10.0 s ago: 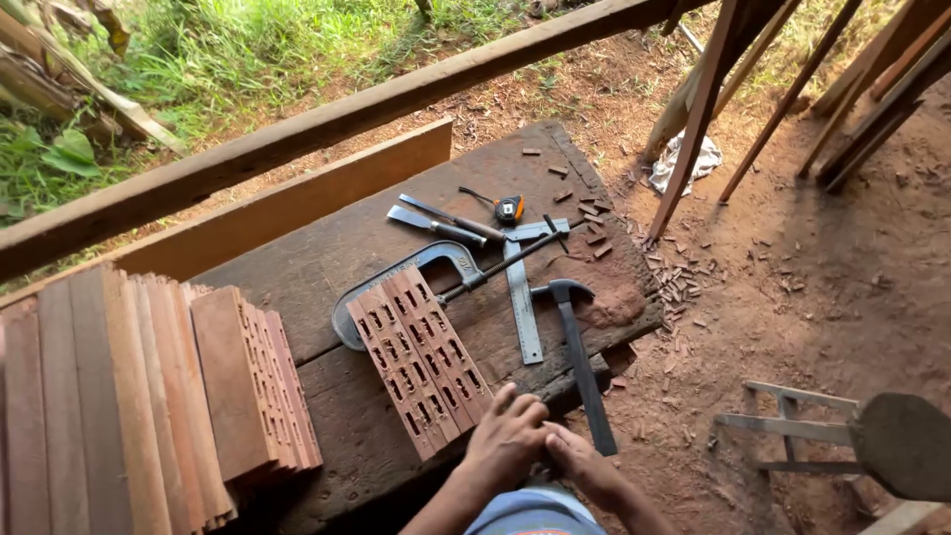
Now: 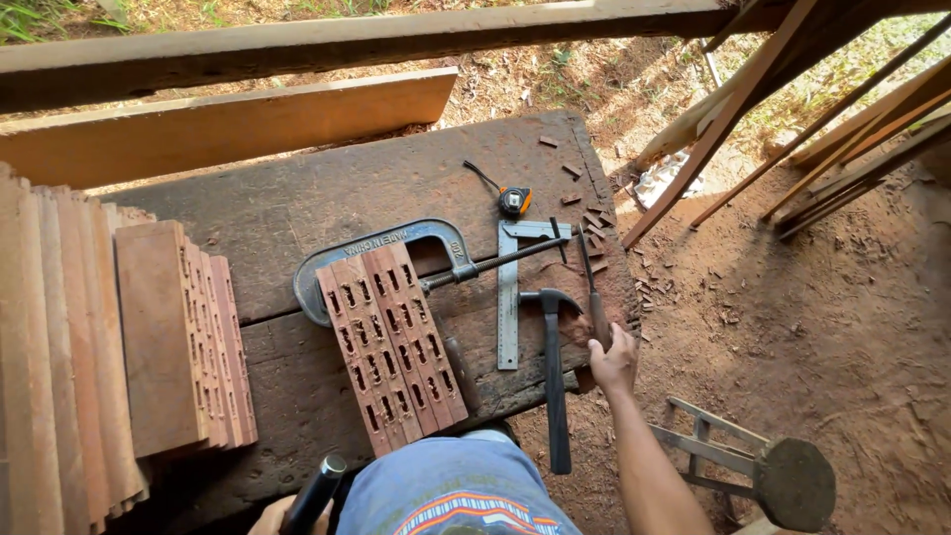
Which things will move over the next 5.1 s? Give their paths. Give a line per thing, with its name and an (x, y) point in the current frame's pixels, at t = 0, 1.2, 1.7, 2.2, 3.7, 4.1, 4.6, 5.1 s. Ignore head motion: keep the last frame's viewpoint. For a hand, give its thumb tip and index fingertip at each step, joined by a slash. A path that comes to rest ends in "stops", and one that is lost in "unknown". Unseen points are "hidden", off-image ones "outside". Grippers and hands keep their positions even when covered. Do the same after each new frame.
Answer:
black-handled claw hammer: (554, 369) (578, 473) (569, 477) (556, 479) (552, 474) (549, 480) (521, 482) (464, 482)
wide chisel with black handle: (309, 502) (281, 491) (260, 502) (277, 468) (289, 495) (297, 454) (289, 469) (297, 495)
left hand: (325, 510)/(311, 501) (304, 482)/(282, 461) (268, 497)/(237, 450) (283, 441)/(247, 420) (322, 471)/(317, 487) (328, 435)/(317, 454) (320, 449)/(306, 470) (330, 474)/(316, 490)
right hand: (594, 344)/(613, 326) (558, 462)/(560, 471) (558, 495)/(564, 499) (540, 512)/(557, 500) (541, 510)/(555, 491) (537, 513)/(548, 493) (495, 519)/(508, 501) (427, 530)/(432, 468)

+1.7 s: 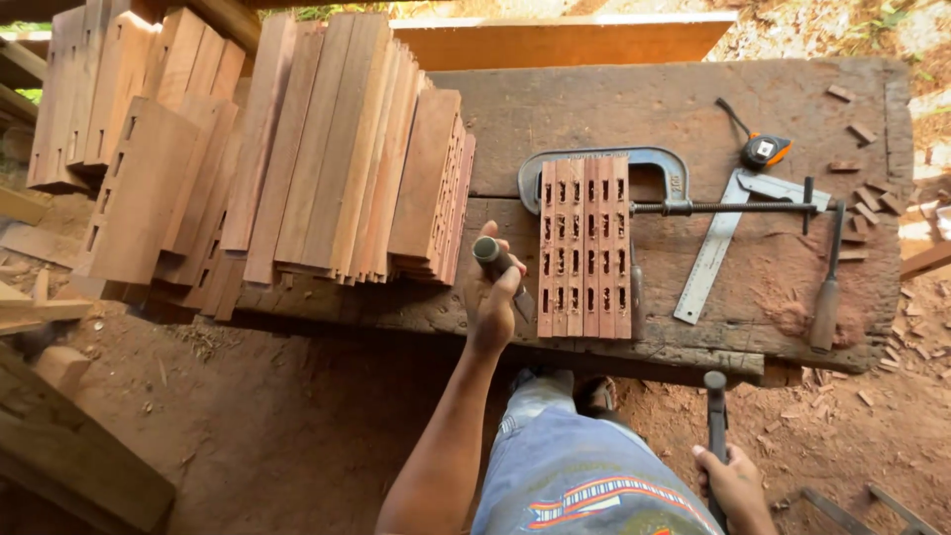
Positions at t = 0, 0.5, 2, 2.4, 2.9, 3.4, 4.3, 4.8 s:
black-handled claw hammer: (718, 446) (701, 442) (699, 434) (697, 435) (686, 401) (650, 354) (592, 332) (589, 328)
wide chisel with black handle: (504, 276) (507, 273) (508, 296) (520, 273) (513, 279) (516, 297) (518, 289) (522, 286)
left hand: (511, 275)/(502, 233) (519, 254)/(501, 228) (539, 288)/(530, 299) (548, 268)/(536, 278) (541, 274)/(526, 285) (545, 292)/(531, 299) (550, 296)/(543, 290) (551, 292)/(546, 286)
right hand: (701, 453)/(706, 459) (676, 456)/(694, 460) (679, 453)/(698, 449) (676, 449)/(692, 444) (654, 411)/(668, 408) (611, 366)/(631, 324) (570, 347)/(563, 288) (565, 341)/(567, 280)

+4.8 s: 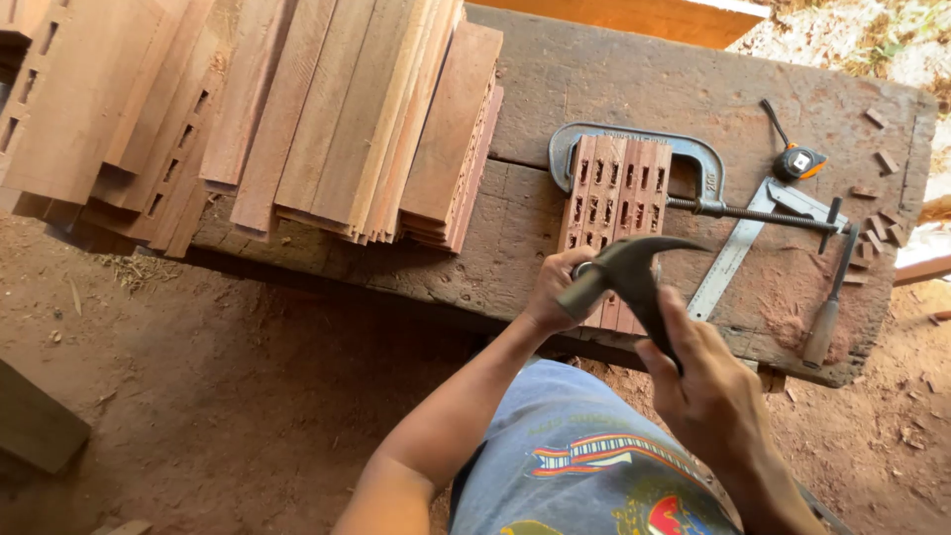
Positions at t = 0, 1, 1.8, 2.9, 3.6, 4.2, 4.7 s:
black-handled claw hammer: (667, 336) (664, 346) (673, 348) (657, 321) (750, 371) (714, 352) (680, 349)
wide chisel with black handle: (582, 273) (567, 248) (575, 241) (577, 265) (576, 233) (580, 251) (584, 272)
left hand: (615, 285)/(611, 278) (597, 251)/(581, 261) (604, 243)/(590, 255) (619, 279)/(608, 275) (602, 215)/(593, 222) (607, 253)/(591, 263) (623, 276)/(606, 277)
right hand: (649, 349)/(671, 286) (646, 358)/(670, 304) (654, 363)/(681, 308) (649, 339)/(663, 268) (714, 375)/(764, 309) (686, 361)/(725, 301) (662, 363)/(679, 296)

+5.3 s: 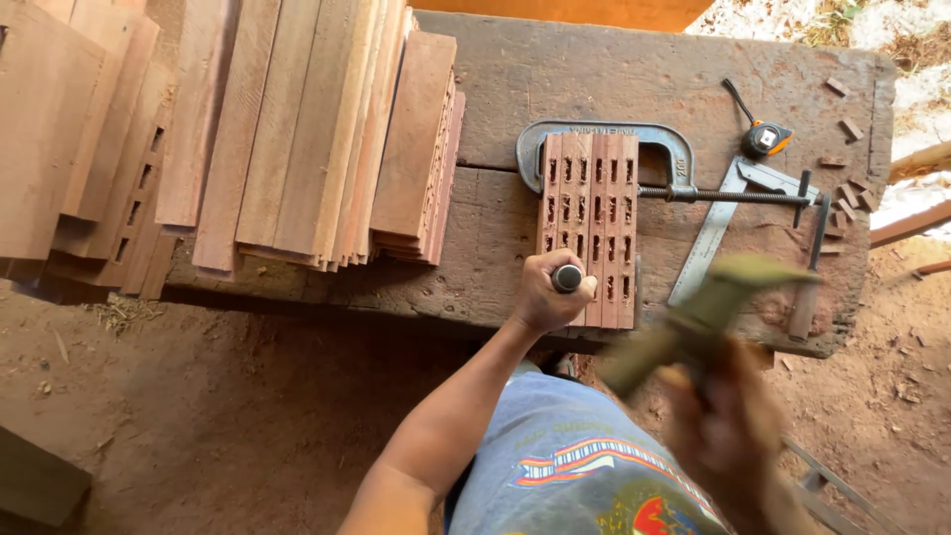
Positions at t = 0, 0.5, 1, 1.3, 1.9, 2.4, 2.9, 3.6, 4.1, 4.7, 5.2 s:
black-handled claw hammer: (706, 372) (772, 413) (695, 350) (735, 380) (744, 372) (658, 333) (664, 357) (699, 404) (698, 400) (699, 393) (644, 330)
wide chisel with black handle: (568, 279) (571, 275) (540, 255) (539, 274) (578, 273) (577, 265) (553, 329) (610, 235) (601, 243) stops
left hand: (591, 281)/(578, 288) (594, 274)/(580, 282) (567, 247)/(558, 255) (570, 271)/(560, 279) (597, 273)/(587, 281) (600, 276)/(588, 275) (582, 332)/(571, 324) (649, 255)/(621, 251) (627, 257)/(602, 260) (625, 257)/(600, 261) (625, 277)/(613, 277)
right hand: (673, 371)/(696, 327) (707, 413)/(734, 371) (667, 362)/(689, 310) (705, 379)/(735, 329) (714, 381)/(774, 324) (644, 356)/(666, 295) (648, 371)/(669, 318) (684, 404)/(718, 368) (682, 405)/(716, 370) (682, 398)/(716, 361) (632, 348)/(655, 286)

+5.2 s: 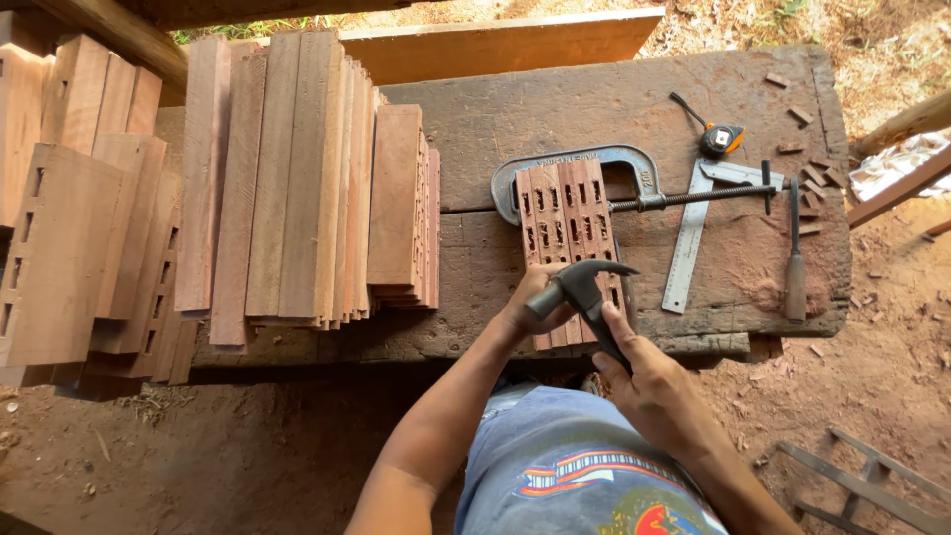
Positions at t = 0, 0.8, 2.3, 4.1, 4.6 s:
black-handled claw hammer: (612, 345) (676, 357) (625, 334) hidden hidden
wide chisel with black handle: (565, 271) (567, 268) (552, 286) (688, 284) (706, 281)
slim chisel with dark worn handle: (621, 279) (621, 279) (621, 279) (621, 279) (648, 293)
left hand: (589, 298)/(580, 299) (590, 273)/(574, 280) (576, 304)/(566, 304) (687, 297)/(701, 285) (637, 292)/(635, 294)
right hand: (606, 365)/(611, 301) (657, 368)/(678, 306) (618, 364)/(624, 301) unknown

